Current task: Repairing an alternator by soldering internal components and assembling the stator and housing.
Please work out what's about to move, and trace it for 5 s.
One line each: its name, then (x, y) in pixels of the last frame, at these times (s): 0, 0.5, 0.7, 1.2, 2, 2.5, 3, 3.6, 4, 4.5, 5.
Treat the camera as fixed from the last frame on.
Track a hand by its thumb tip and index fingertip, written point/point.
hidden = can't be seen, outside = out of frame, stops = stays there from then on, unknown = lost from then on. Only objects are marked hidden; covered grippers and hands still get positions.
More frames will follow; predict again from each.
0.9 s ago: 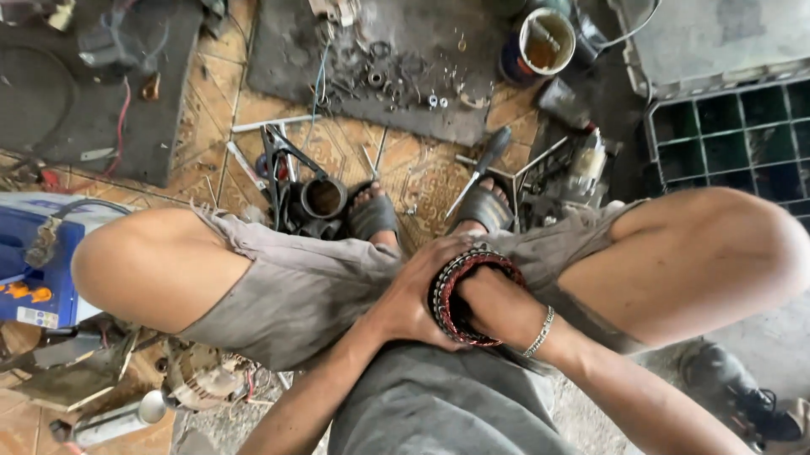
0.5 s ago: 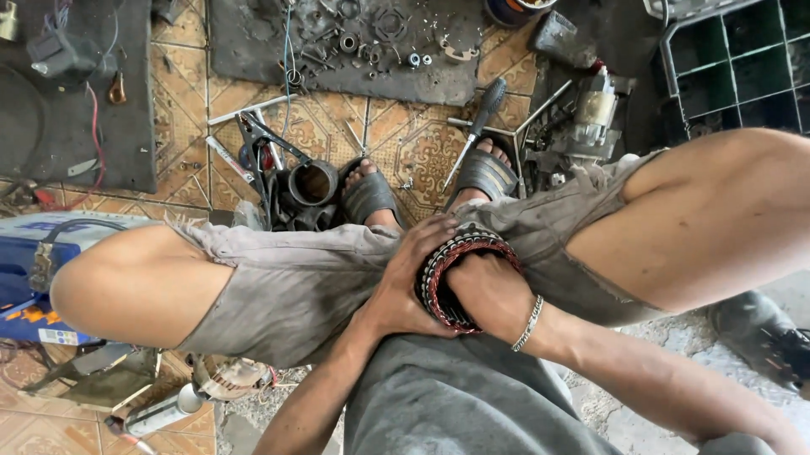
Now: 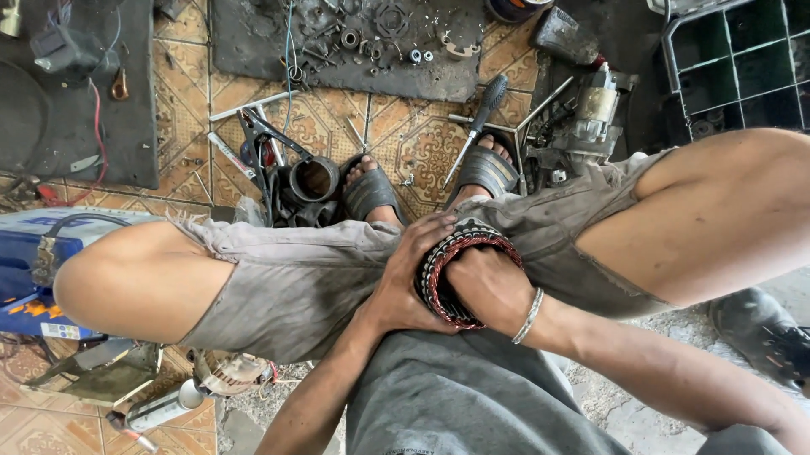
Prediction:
alternator stator with red windings in metal housing: (464, 274) (477, 271) (473, 273) (468, 280) (363, 166) (349, 72) (343, 97) (367, 82) (378, 92) (353, 48) (353, 48)
left hand: (473, 329)/(457, 227) (478, 327)/(457, 227) (476, 327)/(454, 227) (475, 328)/(450, 232) (451, 229)/(390, 134) (418, 160)/(365, 100) (413, 176)/(365, 115) (336, 119)/(330, 120) (343, 118)/(336, 117) (329, 135)/(323, 117) (327, 112)/(323, 108)
right hand: (459, 275)/(459, 281) (450, 280)/(455, 287) (448, 283)/(459, 291) (444, 278)/(452, 283) (455, 186)/(446, 158) (413, 121)/(404, 80) (432, 127)/(425, 95) (443, 102)/(445, 79) (441, 112)/(442, 99) (446, 65)/(450, 58) (441, 28)/(446, 15)

